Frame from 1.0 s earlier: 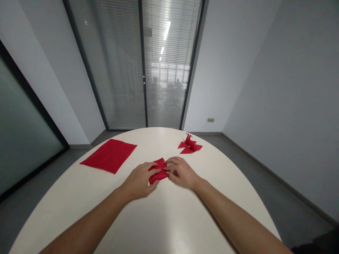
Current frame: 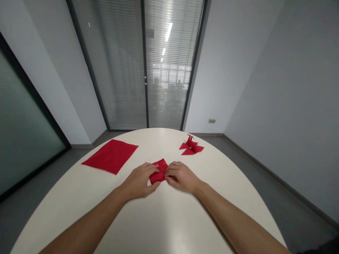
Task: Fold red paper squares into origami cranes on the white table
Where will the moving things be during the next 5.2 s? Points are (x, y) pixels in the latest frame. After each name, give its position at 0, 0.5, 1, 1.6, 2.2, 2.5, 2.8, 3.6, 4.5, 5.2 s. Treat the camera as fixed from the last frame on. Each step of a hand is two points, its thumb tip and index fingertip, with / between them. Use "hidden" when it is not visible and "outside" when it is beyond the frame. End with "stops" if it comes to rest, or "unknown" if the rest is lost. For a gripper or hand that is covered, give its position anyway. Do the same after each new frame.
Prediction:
left hand: (159, 181)/(161, 173) (156, 175)/(160, 172) (154, 170)/(158, 167) (155, 172)/(160, 167) (155, 172)/(158, 169) (154, 173)/(158, 170) (154, 173)/(158, 169) (152, 172)/(155, 172) stops
right hand: (167, 177)/(165, 179) (168, 175)/(166, 176) (168, 173)/(164, 171) (169, 174)/(163, 171) (170, 174)/(166, 170) (171, 171)/(167, 169) (170, 175)/(167, 172) (172, 177)/(169, 174) stops

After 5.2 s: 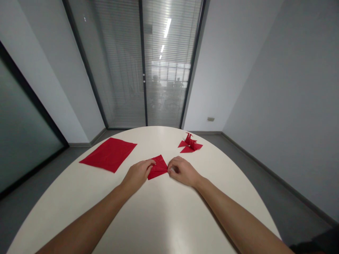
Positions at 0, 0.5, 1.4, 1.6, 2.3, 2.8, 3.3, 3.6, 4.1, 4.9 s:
partly folded red origami paper: (157, 167) (157, 167) (157, 167) (156, 167) (157, 167) (159, 167) (162, 170) (163, 173) (163, 173) (165, 175)
left hand: (150, 166)/(155, 165) (148, 167)/(156, 165) (152, 170)/(157, 168) (152, 170)/(156, 168) (151, 170)/(156, 168) (152, 169)/(159, 162) (152, 173)/(159, 177) (154, 174)/(160, 178) (155, 177)/(161, 174) (157, 168)/(158, 168)
right hand: (172, 171)/(169, 172) (172, 169)/(163, 170) (172, 173)/(165, 174) (172, 173)/(167, 174) (173, 177)/(166, 178) (174, 172)/(161, 164) (172, 171)/(164, 167) (171, 171)/(163, 165) (174, 172)/(168, 172) (170, 167)/(171, 166)

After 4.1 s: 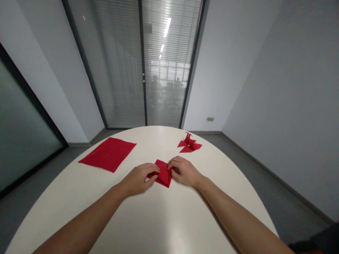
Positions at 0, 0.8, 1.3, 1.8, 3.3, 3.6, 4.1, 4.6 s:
partly folded red origami paper: (163, 173) (164, 175) (165, 175) (166, 176) (171, 182) (170, 182) (170, 181) (166, 176)
left hand: (155, 176)/(161, 174) (156, 167)/(158, 168) (155, 164)/(155, 164) (158, 166)/(158, 168) (164, 171)/(164, 173) (163, 171)/(164, 173) (160, 171)/(161, 168) (157, 169)/(159, 169)
right hand: (174, 171)/(168, 172) (170, 166)/(171, 165) (168, 163)/(170, 164) (168, 162)/(167, 158) (167, 161)/(167, 162) (169, 159)/(167, 158) (166, 162)/(166, 158) (163, 179)/(166, 148)

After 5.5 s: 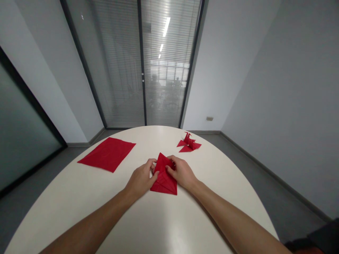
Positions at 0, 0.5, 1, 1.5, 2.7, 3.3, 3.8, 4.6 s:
partly folded red origami paper: (164, 176) (166, 177) (161, 173) (160, 175) (160, 182) (162, 186) (160, 187) (159, 187)
left hand: (156, 172)/(158, 163) (157, 173)/(160, 168) (152, 169)/(152, 158) (152, 168)/(153, 158) (157, 179)/(163, 174) (162, 187)/(166, 176) (159, 188)/(166, 181) (158, 188)/(162, 175)
right hand: (169, 167)/(165, 162) (168, 162)/(169, 162) (166, 171)/(164, 156) (163, 174)/(159, 166) (166, 176)/(159, 169) (167, 177)/(165, 176) (170, 170)/(166, 163) (170, 173)/(165, 166)

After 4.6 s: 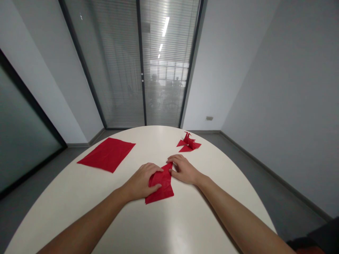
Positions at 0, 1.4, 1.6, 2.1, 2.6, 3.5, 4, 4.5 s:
partly folded red origami paper: (160, 184) (155, 184) (155, 187) (153, 186) (153, 186) (156, 182) (161, 179) (163, 173)
left hand: (160, 185)/(163, 172) (156, 171)/(159, 170) (158, 169)/(160, 170) (156, 169)/(159, 169) (156, 169)/(160, 168) (155, 169)/(157, 167) (159, 173)/(163, 169) (161, 177)/(168, 172)
right hand: (171, 170)/(167, 164) (169, 164)/(168, 161) (169, 164)/(167, 163) (167, 162)/(166, 164) (167, 162)/(166, 165) (169, 159)/(169, 163) (173, 156)/(173, 162) (168, 165)/(162, 161)

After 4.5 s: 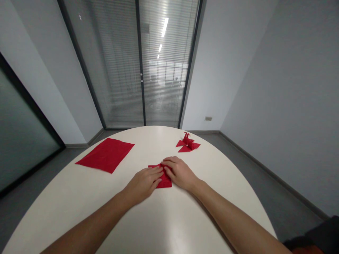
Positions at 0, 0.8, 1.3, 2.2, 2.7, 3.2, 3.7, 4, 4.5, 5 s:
partly folded red origami paper: (161, 176) (161, 170) (159, 167) (160, 165) (160, 164) (160, 167) (158, 167) (158, 170) (158, 168) (158, 167)
left hand: (159, 179)/(166, 174) (158, 179)/(164, 173) (158, 179)/(161, 167) (153, 168)/(159, 165) (150, 166)/(153, 164) (152, 164)/(150, 160) (149, 166)/(148, 162) (150, 172)/(156, 160) (153, 174)/(156, 164) (156, 178)/(161, 169)
right hand: (166, 168)/(160, 164) (161, 185)/(163, 160) (164, 181)/(159, 169) (167, 168)/(163, 165) (168, 164)/(168, 160) (171, 157)/(174, 155) (164, 172)/(161, 166) (165, 172)/(160, 168) (163, 182)/(159, 167) (164, 179)/(159, 169)

